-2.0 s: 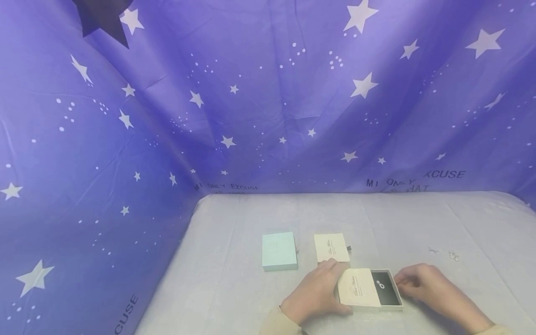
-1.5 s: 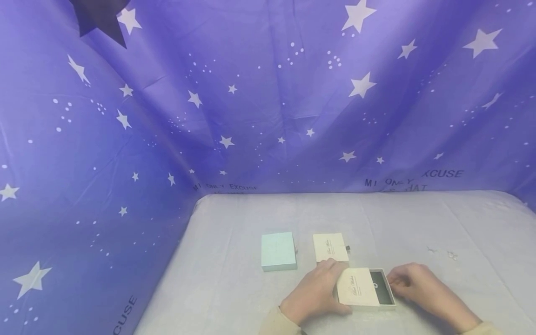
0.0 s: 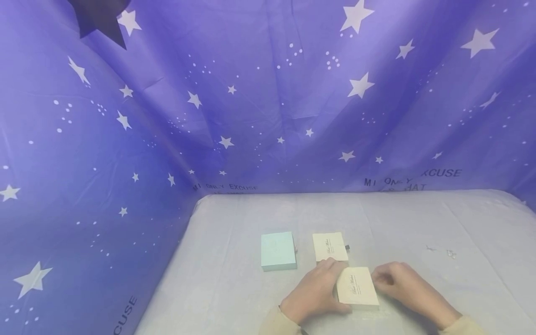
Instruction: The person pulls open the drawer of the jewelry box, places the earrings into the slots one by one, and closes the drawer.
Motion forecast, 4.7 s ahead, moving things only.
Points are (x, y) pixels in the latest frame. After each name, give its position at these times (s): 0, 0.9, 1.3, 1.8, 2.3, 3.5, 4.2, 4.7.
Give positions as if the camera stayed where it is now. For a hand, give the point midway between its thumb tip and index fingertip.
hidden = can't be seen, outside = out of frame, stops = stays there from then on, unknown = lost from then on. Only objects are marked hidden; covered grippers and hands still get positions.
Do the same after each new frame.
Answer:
cream jewelry box: (357, 288) (356, 285) (355, 284) (367, 276) (382, 266) (386, 251) (384, 248) (383, 246)
left hand: (357, 291) (357, 291) (358, 291) (363, 284) (378, 270) (386, 257) (378, 252) (354, 250)
right hand: (381, 284) (367, 288) (367, 289) (374, 283) (392, 267) (397, 255) (386, 246) (362, 245)

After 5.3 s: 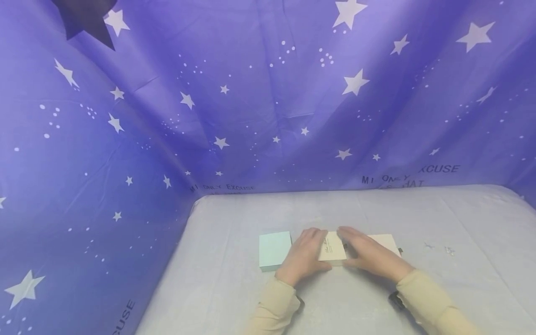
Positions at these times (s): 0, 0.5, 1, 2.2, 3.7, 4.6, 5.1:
cream jewelry box: (332, 248) (330, 247) (330, 251) (339, 283) (339, 288) (349, 286) (351, 286)
left hand: (337, 251) (336, 250) (338, 254) (345, 285) stops
right hand: (348, 247) (345, 249) (347, 252) (356, 284) (365, 288) (390, 288) (397, 291)

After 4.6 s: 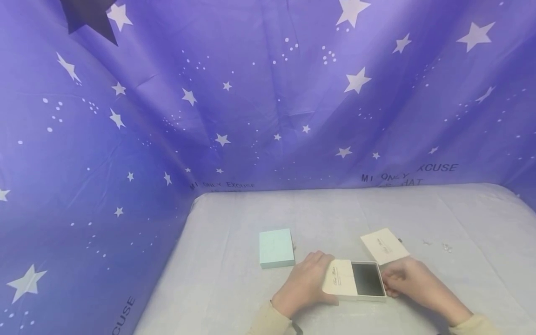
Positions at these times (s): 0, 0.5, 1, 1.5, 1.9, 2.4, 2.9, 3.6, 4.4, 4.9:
right hand: (389, 284) (396, 287) (397, 284) (391, 278) (389, 276) (391, 277) (401, 278) (438, 249) (460, 250) (461, 251)

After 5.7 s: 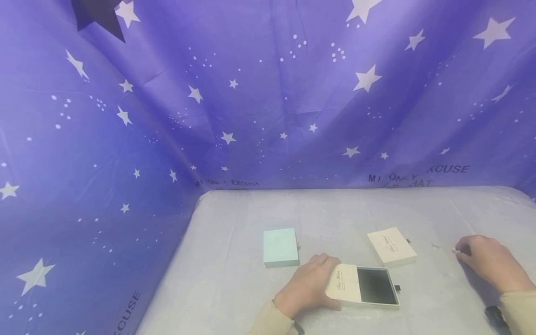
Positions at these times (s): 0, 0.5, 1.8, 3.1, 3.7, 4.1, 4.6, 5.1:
small silver earring: (456, 251) (459, 249) (452, 248) (413, 254) (393, 261) (384, 267) (382, 274) (377, 281)
right hand: (469, 253) (472, 253) (462, 246) (421, 252) (403, 260) (395, 267) (389, 275) (385, 285)

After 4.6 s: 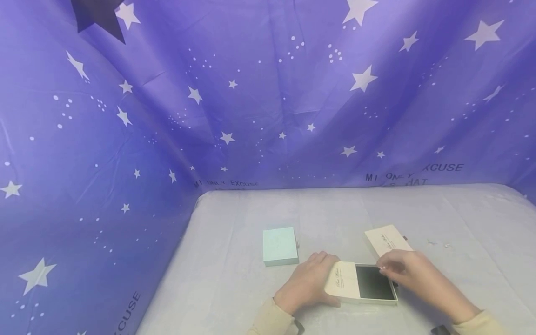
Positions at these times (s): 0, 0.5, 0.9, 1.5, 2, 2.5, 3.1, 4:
small silver earring: (380, 270) (375, 277) (372, 279) (365, 274) hidden hidden hidden hidden
right hand: (387, 272) (383, 281) (379, 283) (372, 277) stops

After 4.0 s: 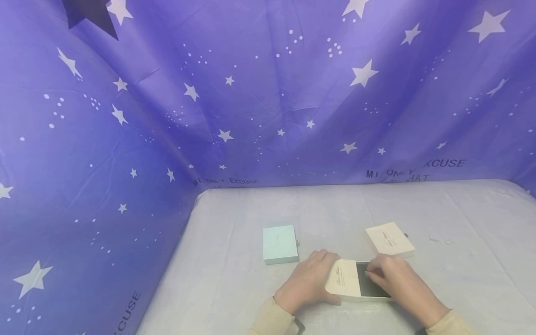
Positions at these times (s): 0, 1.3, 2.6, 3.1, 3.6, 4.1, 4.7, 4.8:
small silver earring: (448, 241) (448, 241) hidden (450, 245) (448, 247) (448, 244) (440, 245) (437, 245)
right hand: (375, 277) (406, 252) (455, 247) (461, 246) (460, 247) (461, 246) (449, 246) (446, 246)

